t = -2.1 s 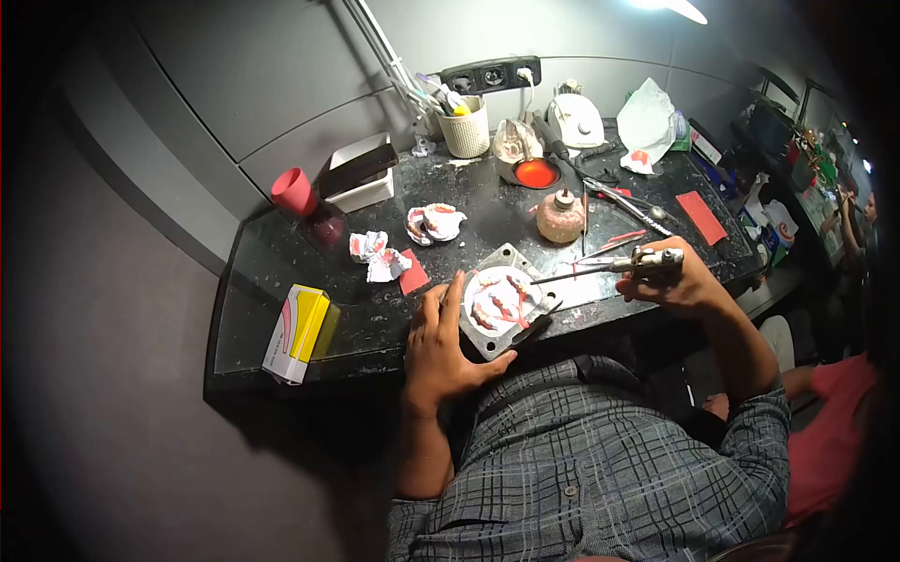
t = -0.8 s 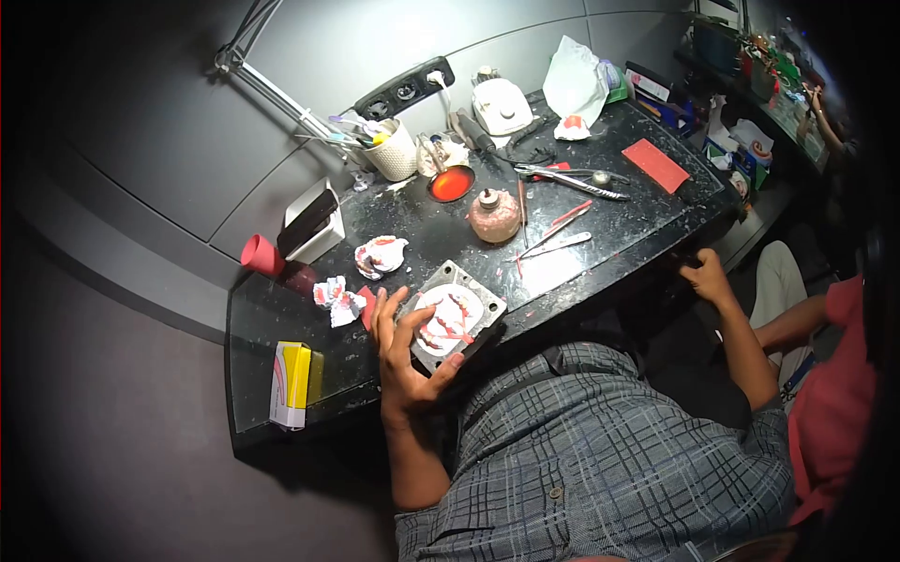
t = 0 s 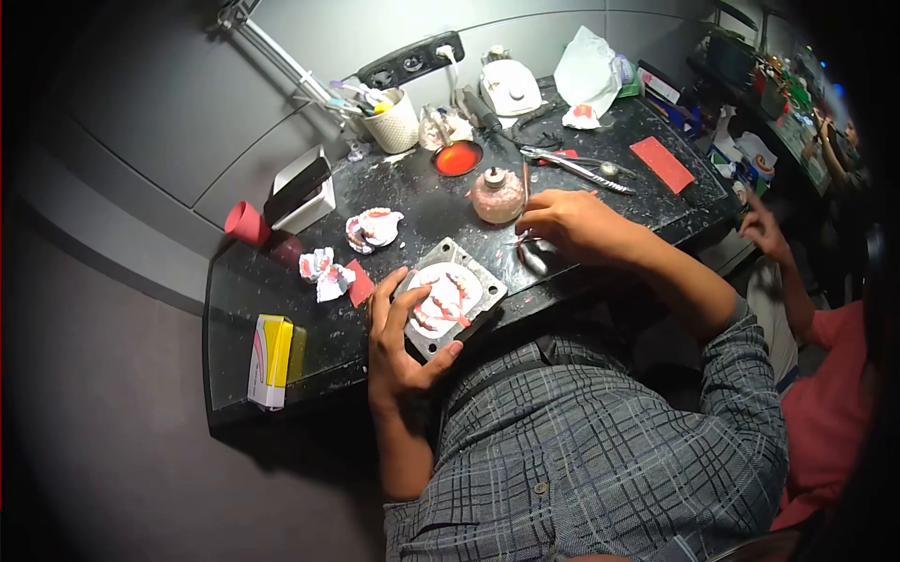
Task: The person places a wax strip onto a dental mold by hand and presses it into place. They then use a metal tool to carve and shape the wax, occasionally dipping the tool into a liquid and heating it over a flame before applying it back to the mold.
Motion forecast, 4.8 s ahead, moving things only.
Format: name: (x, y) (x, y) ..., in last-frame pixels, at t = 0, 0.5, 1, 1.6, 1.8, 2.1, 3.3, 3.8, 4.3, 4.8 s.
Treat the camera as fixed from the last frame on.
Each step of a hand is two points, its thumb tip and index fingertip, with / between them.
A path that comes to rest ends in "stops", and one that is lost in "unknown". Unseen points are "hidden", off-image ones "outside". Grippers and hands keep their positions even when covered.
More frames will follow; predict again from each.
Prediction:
square metal flask with white dental mold: (447, 298) (445, 297) (446, 296) (441, 301) (439, 300) (439, 301) (422, 301) (420, 304) stops
thin pink wax strip: (523, 236) (505, 238) (517, 219) (504, 233) (477, 256) (442, 274) (479, 252) (467, 275) (428, 306) (413, 307)
left hand: (456, 342)/(423, 285) (459, 344)/(425, 286) (458, 341)/(422, 285) (452, 340)/(402, 296) (407, 325)/(390, 290) (398, 288)/(392, 261) (449, 352)/(407, 276) (453, 356)/(400, 290) (457, 357)/(409, 304) (456, 351)/(416, 307)
right hand: (537, 233)/(527, 227) (511, 236)/(506, 234) (530, 212)/(521, 212) (511, 240)/(505, 227) (484, 259)/(474, 249) (458, 265)/(445, 261) (491, 244)/(484, 239) (474, 265)/(468, 259) (454, 303)/(428, 295) (451, 301)/(431, 296)

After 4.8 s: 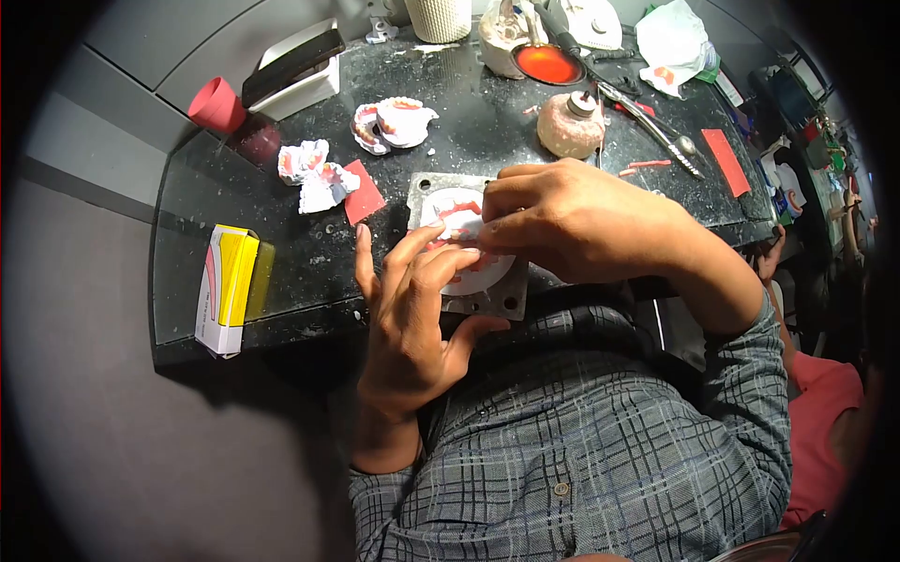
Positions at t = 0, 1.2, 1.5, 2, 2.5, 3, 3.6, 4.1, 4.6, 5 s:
square metal flask with white dental mold: (464, 246) (467, 247) (471, 244) (480, 239) (482, 237) (476, 239) (466, 240) stops
metal wax knife: (634, 195) (634, 195) (634, 195) (634, 195) (602, 191) (728, 188) (600, 262) (583, 272) (581, 279) (582, 283)
thin pink wax strip: (447, 243) (431, 236) (434, 239) (439, 248) (447, 257) (438, 262) (440, 275) stops
left hand: (506, 318)/(470, 251) (506, 316)/(468, 263) (507, 314)/(476, 270) (528, 308)/(492, 274) (537, 291)/(501, 281) (520, 296)/(496, 306) (530, 283)/(507, 309) (525, 284)/(505, 303) (524, 286)/(502, 314) (519, 284)/(502, 314)
right hand: (519, 251)/(491, 238) (501, 244)/(475, 235) (519, 213)/(501, 202) (685, 196)/(684, 182) (634, 187)/(625, 176) (738, 159)/(715, 113) (566, 256)/(556, 231) (551, 265)/(544, 243) (551, 272)/(543, 249) (551, 279)/(542, 250)

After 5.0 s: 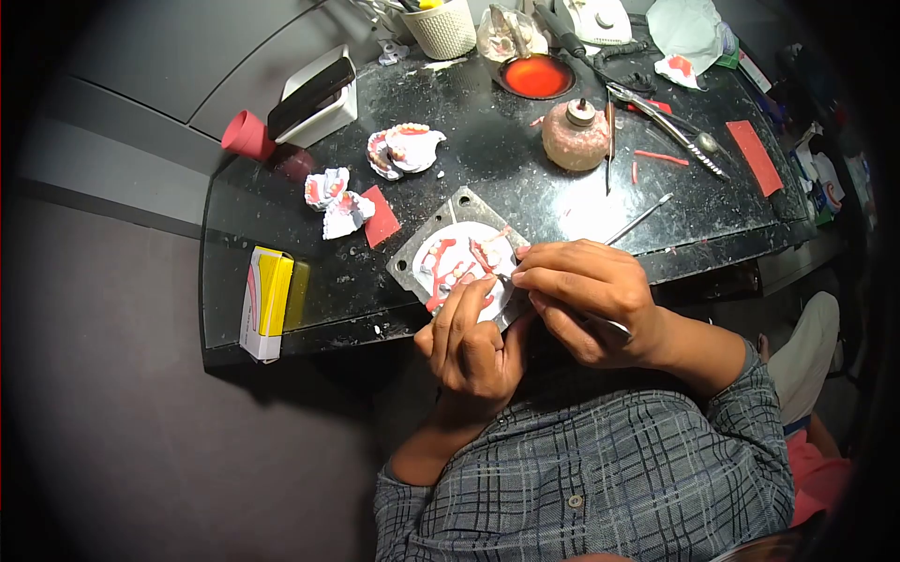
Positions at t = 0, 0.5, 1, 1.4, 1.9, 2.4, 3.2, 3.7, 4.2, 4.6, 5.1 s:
metal wax knife: (574, 305) (578, 307) (507, 251) (504, 259) (539, 236) (525, 283) (477, 279) (487, 272) (505, 276) (506, 281) (499, 287)
thin pink wax strip: (437, 299) (438, 298) (433, 290) (433, 290) (431, 285) (422, 265) hidden hidden hidden hidden hidden
left hand: (518, 304)/(494, 334) (524, 305)/(496, 335) (524, 311)/(481, 338) (520, 313)/(484, 336) (517, 314)/(477, 337) (486, 337)/(441, 323) (447, 324)/(424, 292) (473, 328)/(448, 289) (472, 328)/(447, 292) (474, 327)/(458, 298) (477, 327)/(457, 298)
right hand: (543, 301)/(527, 275) (549, 307)/(531, 283) (517, 249)/(499, 224) (503, 270)/(491, 245) (530, 221)/(514, 199) (535, 285)/(482, 269) (489, 281)/(492, 263) (491, 280)/(478, 267) (517, 276)/(482, 272) (516, 277)/(482, 274) (509, 276)/(487, 272)

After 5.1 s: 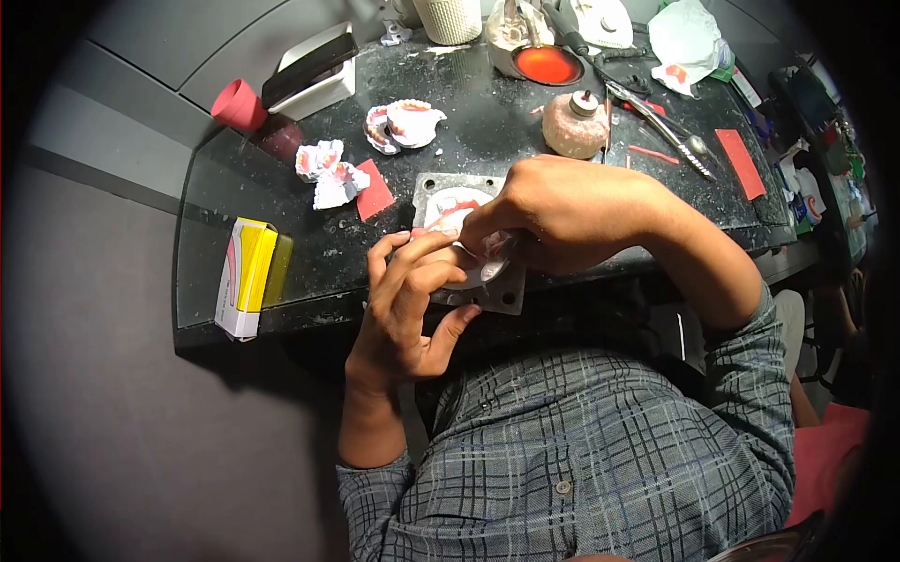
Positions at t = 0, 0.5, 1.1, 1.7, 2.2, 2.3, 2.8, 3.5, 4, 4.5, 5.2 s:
square metal flask with white dental mold: (464, 239) (465, 239) (473, 242) (478, 238) (474, 240) (472, 239) (472, 238) (472, 238) (473, 236) (482, 238) (479, 243)
metal wax knife: (498, 263) (501, 261) (575, 208) (601, 229) (516, 247) (510, 251) (504, 251) (501, 259) (504, 260) (529, 275) (529, 270)
left hand: (475, 302)/(461, 268) (475, 298)/(462, 264) (481, 302)/(460, 268) (494, 306)/(459, 243) (489, 305)/(469, 253) (489, 305)/(471, 255) (495, 307)/(471, 257) (491, 303)/(469, 261) (490, 302)/(469, 266) (490, 305)/(461, 273) (486, 309)/(449, 226)
right hand: (511, 251)/(489, 245) (516, 247)/(483, 244) (581, 217)/(559, 189) (604, 243)/(608, 222) (542, 249)/(519, 228) (535, 255)/(505, 237) (526, 251)/(497, 245) (533, 254)/(494, 247) (520, 256)/(493, 246) (551, 262)/(516, 251) (542, 263)/(499, 252)

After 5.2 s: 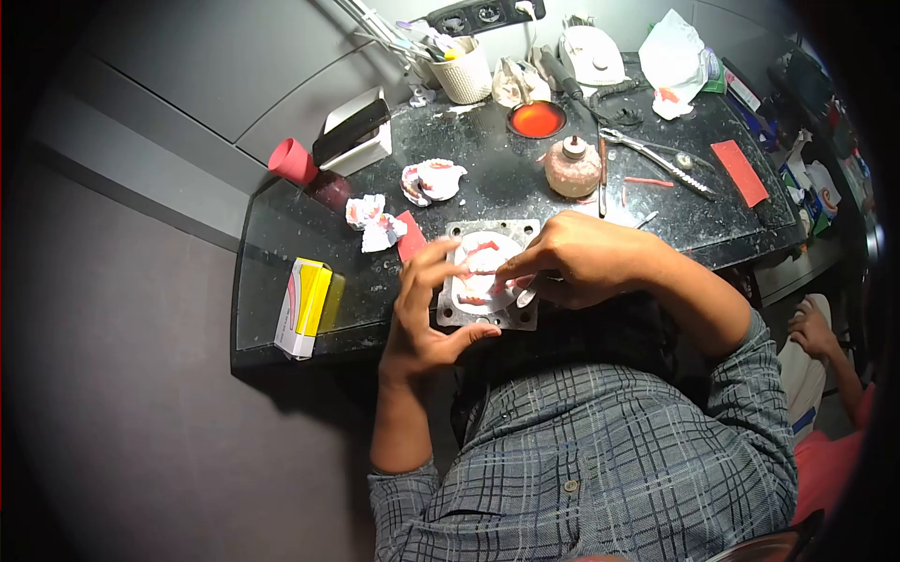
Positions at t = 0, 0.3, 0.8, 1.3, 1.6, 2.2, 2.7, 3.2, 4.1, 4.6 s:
metal wax knife: (529, 294) (581, 263) (673, 221) (693, 213) (680, 213) (575, 296) (576, 292) (571, 292) (572, 308) (574, 308)
left hand: (497, 328)/(462, 261) (491, 332)/(473, 225) (526, 325)/(470, 291) (528, 320)/(475, 296) (528, 314)/(474, 293) (518, 304)/(441, 264) (507, 296)/(446, 256) (509, 294)/(450, 260) stops
right hand: (539, 287)/(504, 280) (585, 251)/(547, 237) (648, 209)/(632, 195) (658, 192)/(630, 210) (716, 197)/(627, 202) (532, 299)/(522, 280) (537, 302)/(518, 287) (551, 297)/(519, 284) (539, 303)/(520, 281) (544, 298)/(520, 283)

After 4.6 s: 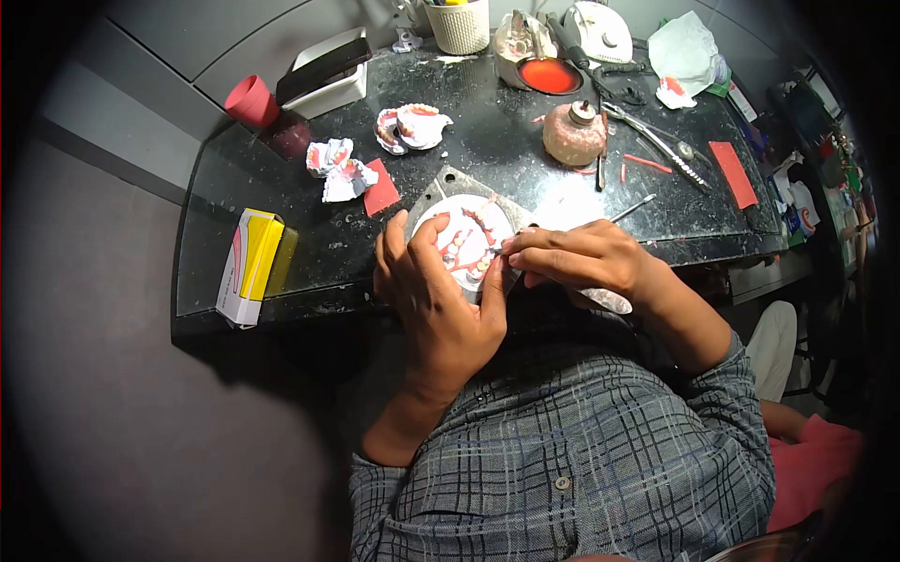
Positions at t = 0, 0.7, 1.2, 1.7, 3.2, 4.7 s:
square metal flask with white dental mold: (465, 239) (465, 238) (466, 238) (468, 220) (469, 223) (462, 223)
metal wax knife: (577, 285) (684, 157) (715, 151) (683, 181) (672, 147) hidden
thin pink wax strip: (648, 163) (648, 163) (648, 163) (648, 163) (643, 141) (645, 149)
left hand: (495, 260)/(441, 214) (504, 268)/(438, 209) (510, 278)/(458, 216) (492, 265)/(432, 181) (473, 296)/(444, 184) (470, 288)/(430, 178)
right hand: (541, 271)/(519, 251) (685, 157)/(653, 142) (689, 156)/(673, 161) (681, 188)/(693, 182) (656, 140)/(648, 123) (678, 144)/(666, 134)

